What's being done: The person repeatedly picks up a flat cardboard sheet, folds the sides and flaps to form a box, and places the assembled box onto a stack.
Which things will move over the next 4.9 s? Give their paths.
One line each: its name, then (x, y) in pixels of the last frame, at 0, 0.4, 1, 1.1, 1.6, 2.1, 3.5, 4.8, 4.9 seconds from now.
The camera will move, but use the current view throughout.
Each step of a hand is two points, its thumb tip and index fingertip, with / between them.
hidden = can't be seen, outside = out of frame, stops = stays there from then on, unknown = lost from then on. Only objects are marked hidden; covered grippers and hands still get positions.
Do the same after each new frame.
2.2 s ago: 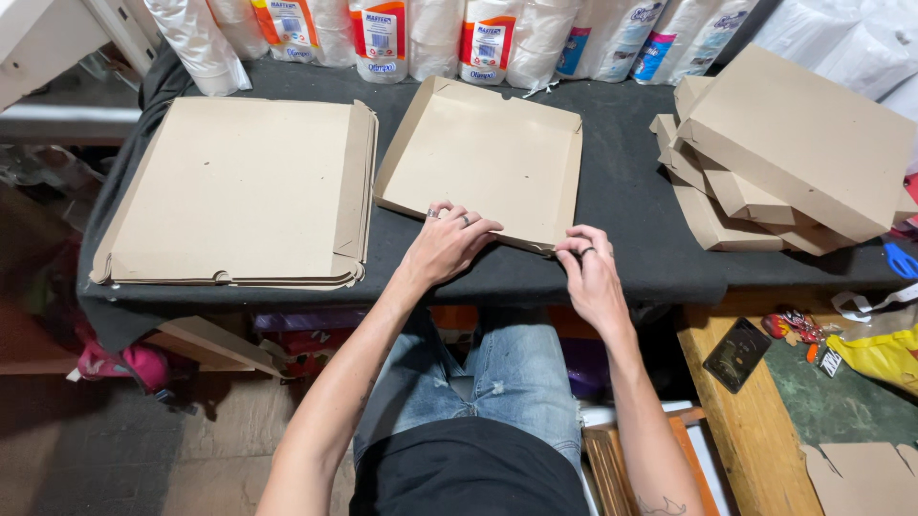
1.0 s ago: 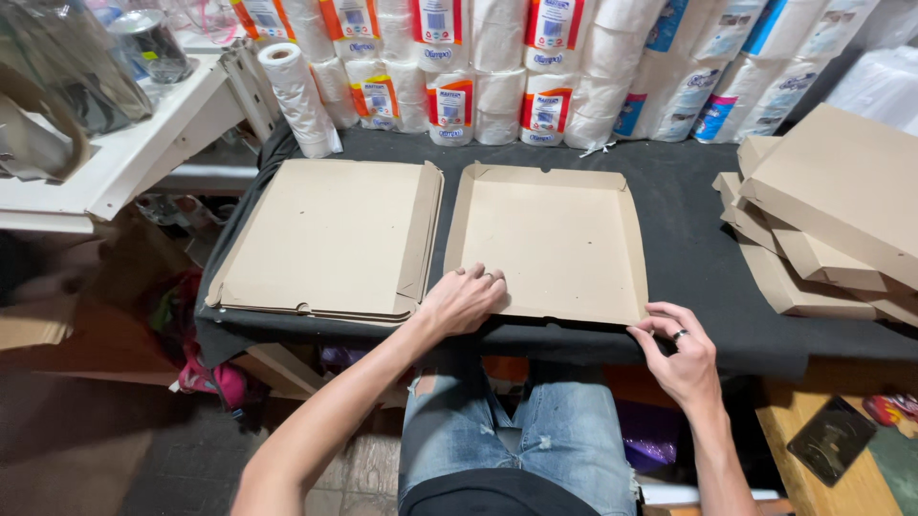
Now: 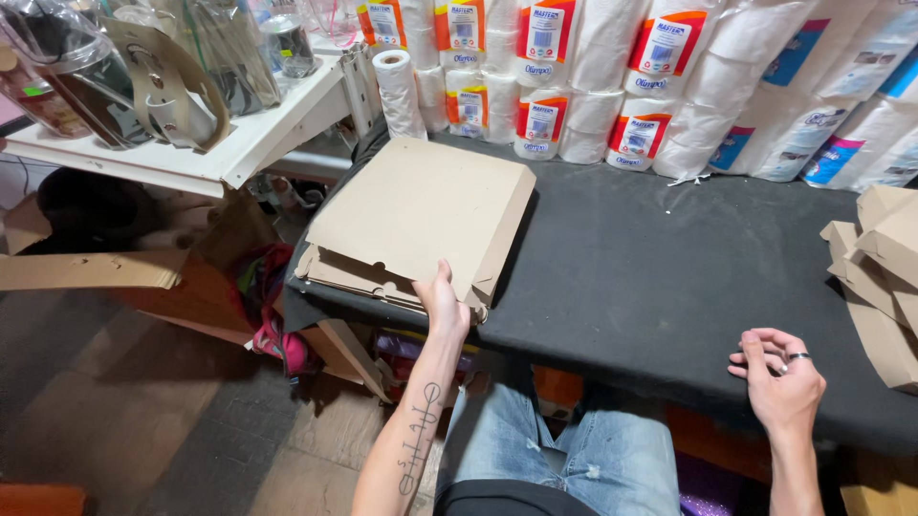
brown cardboard pizza box half: (895, 229) (895, 229) hidden hidden hidden hidden outside (659, 294) (662, 295)
left hand: (440, 262)/(428, 264) (445, 275)/(424, 267) (445, 278)/(423, 271) (445, 279)/(418, 269) (441, 272)/(414, 260) (446, 279)/(445, 315) (589, 282)/(577, 314) (557, 265)/(549, 248) (556, 267)/(547, 249)
right hand: (749, 332)/(752, 336) (746, 333)/(752, 338) (742, 332)/(749, 337) (742, 332)/(750, 337) (740, 332)/(747, 337) (740, 334)/(748, 339) outside/(909, 296) (821, 446)/(764, 364) (856, 414)/(769, 354)

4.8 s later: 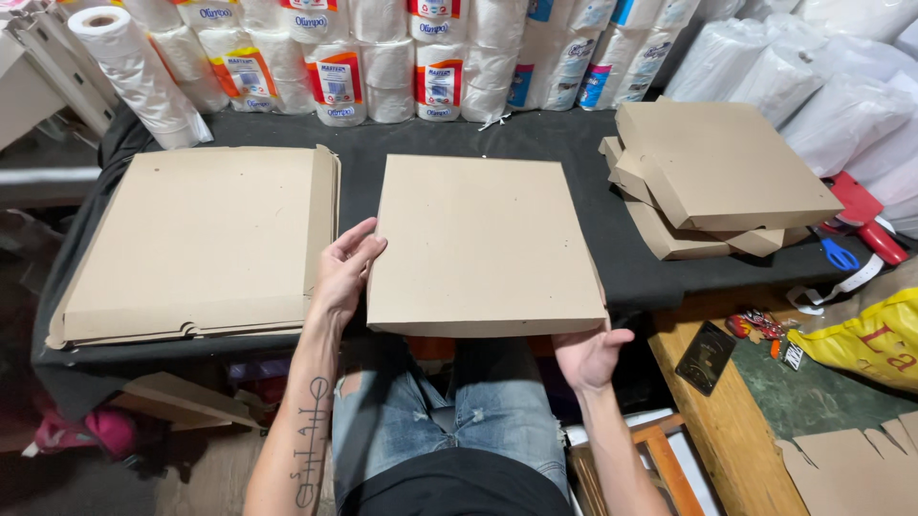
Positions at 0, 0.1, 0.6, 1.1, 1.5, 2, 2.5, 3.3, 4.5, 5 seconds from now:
brown cardboard pizza box half: (482, 244) (482, 245) (503, 211) (455, 219) (447, 211) (462, 214) (465, 213) (461, 204) (444, 203) (476, 220)
left hand: (386, 239)/(375, 222) (386, 241)/(373, 223) (370, 218)/(367, 162) (373, 245)/(388, 232) (413, 269)/(399, 278) (368, 264)/(389, 246) (459, 293)/(440, 268) (429, 260)/(443, 250) (455, 276)/(472, 274) (396, 273)/(399, 257)
right hand: (626, 328)/(579, 274) (640, 298)/(579, 267) (579, 208)/(597, 182) (565, 272)/(555, 257) (537, 278)/(535, 274) (575, 266)/(575, 264) (481, 317)/(487, 303) (562, 276)/(561, 274) (514, 286)/(514, 285) (566, 281)/(569, 275)

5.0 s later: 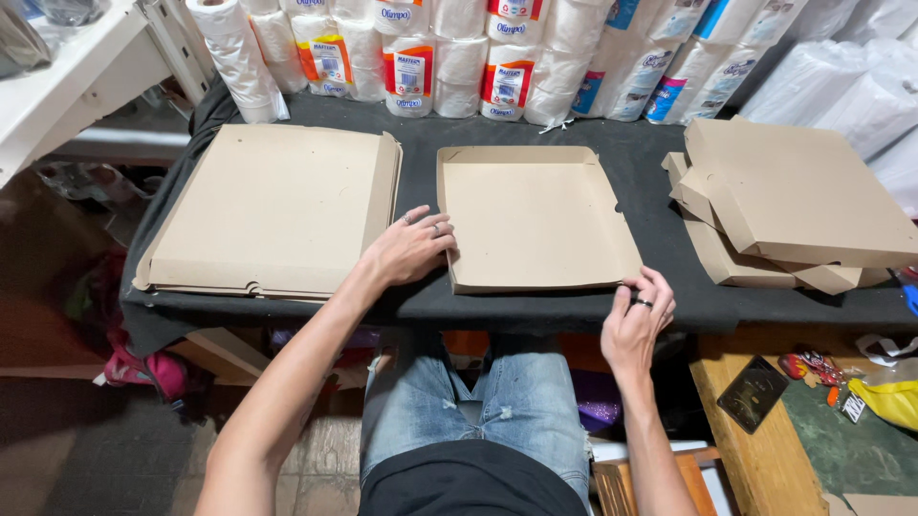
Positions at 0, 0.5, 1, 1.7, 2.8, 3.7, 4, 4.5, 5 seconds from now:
brown cardboard pizza box half: (534, 219) (510, 210) (509, 216) (496, 178) (287, 204) (278, 213) (288, 211) (296, 212) (296, 212)
left hand: (447, 262)/(452, 247) (530, 297)/(519, 277) (516, 295)/(518, 285) (423, 241)/(451, 207) (294, 248)/(270, 255) (264, 264)/(258, 316) (237, 238)/(197, 219) (244, 245)/(201, 218) (301, 222)/(292, 198)
right hand: (619, 291)/(623, 285) (563, 304)/(565, 298) (598, 310)/(598, 309) (624, 268)/(634, 256) (602, 276)/(608, 265) (598, 276)/(599, 271) (554, 277)/(557, 266) (345, 294)/(351, 248) (469, 240)/(476, 213)

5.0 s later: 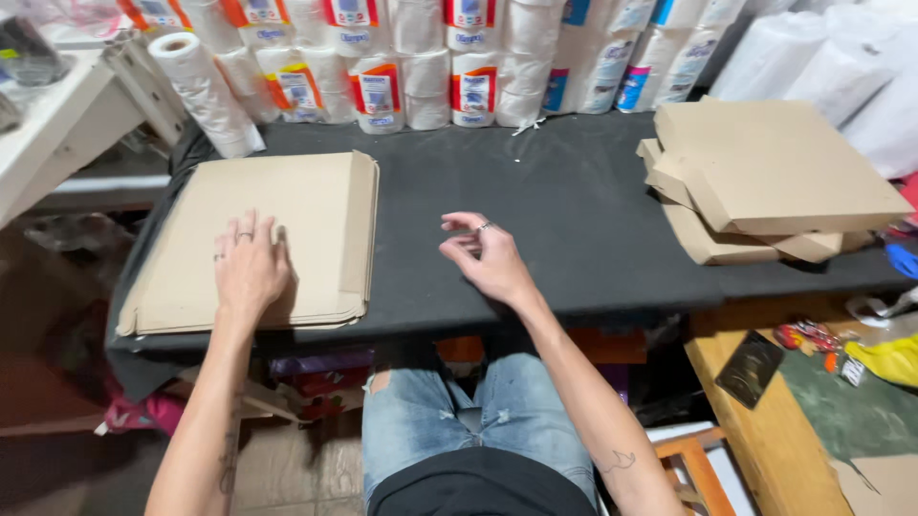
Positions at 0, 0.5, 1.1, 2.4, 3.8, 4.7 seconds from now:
brown cardboard pizza box half: (777, 162) (777, 162) (577, 250) (479, 216) (487, 203) (536, 207)
left hand: (283, 249)/(272, 227) (468, 258)/(472, 244) (441, 232)/(464, 232) (448, 266)/(445, 255) (505, 275)/(501, 265) (465, 265)/(480, 244)
right hand: (448, 248)/(452, 220) (792, 223)/(775, 242) (666, 312)/(688, 290) (580, 273)/(575, 266) (544, 286)/(548, 281) (616, 267)/(619, 264)

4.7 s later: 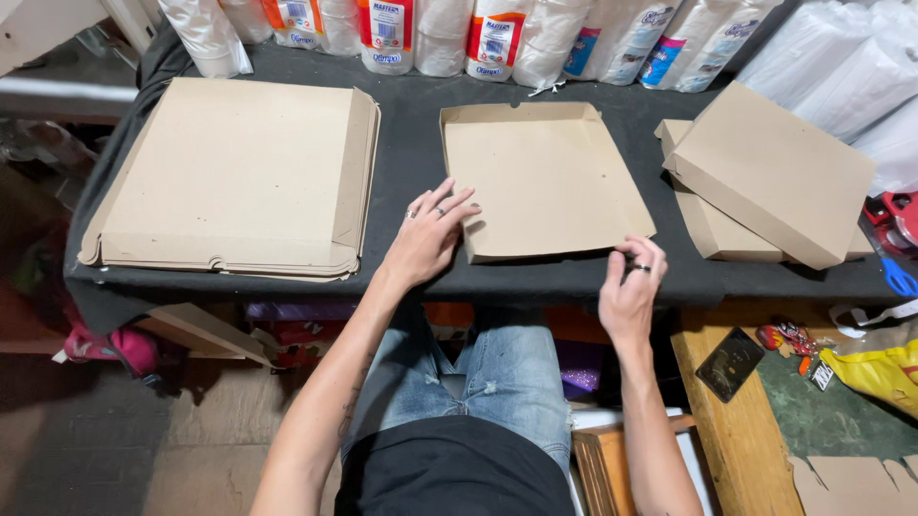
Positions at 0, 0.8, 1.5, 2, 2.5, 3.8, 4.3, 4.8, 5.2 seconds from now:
brown cardboard pizza box half: (542, 181) (487, 171) (515, 185) (489, 181) (485, 188) (255, 165) (243, 169) (246, 170) (255, 167)
left hand: (457, 234)/(476, 213) (506, 251)/(500, 248) (403, 230)/(424, 214) (507, 269)/(502, 257) (502, 282)/(513, 270) (288, 217)/(260, 216) (285, 220)/(273, 230) (185, 227)/(163, 236) (138, 210)/(67, 204)
right hand: (615, 256)/(618, 253) (545, 267)/(541, 262) (606, 262)/(622, 257) (534, 283)/(540, 276) (573, 282)/(568, 281) (587, 242)/(615, 229) (585, 245)/(616, 231) (582, 247)/(611, 233) (568, 245)/(595, 229)

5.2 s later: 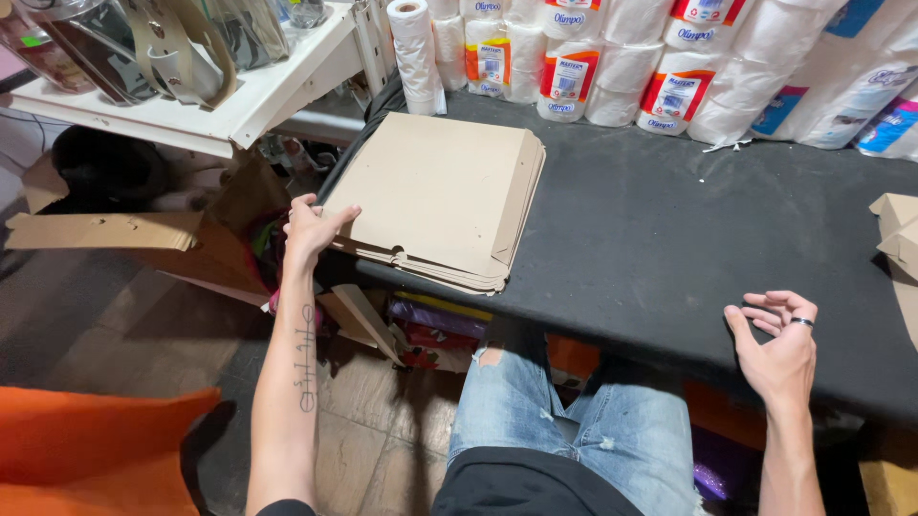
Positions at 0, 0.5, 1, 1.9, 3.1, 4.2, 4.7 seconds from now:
brown cardboard pizza box half: (904, 244) (904, 244) (904, 244) (904, 244) (757, 255) (707, 223) (690, 220)
left hand: (354, 210)/(311, 199) (327, 208)/(318, 196) (461, 220)/(453, 197) (607, 278)/(627, 261) (583, 215)/(582, 202) (609, 278)/(594, 280) (609, 278)/(597, 280)
right hand: (733, 310)/(772, 300) (734, 315)/(746, 308) (733, 314)/(742, 308) outside (818, 299)/(806, 286) (754, 321)/(748, 314) (773, 318)/(775, 322)

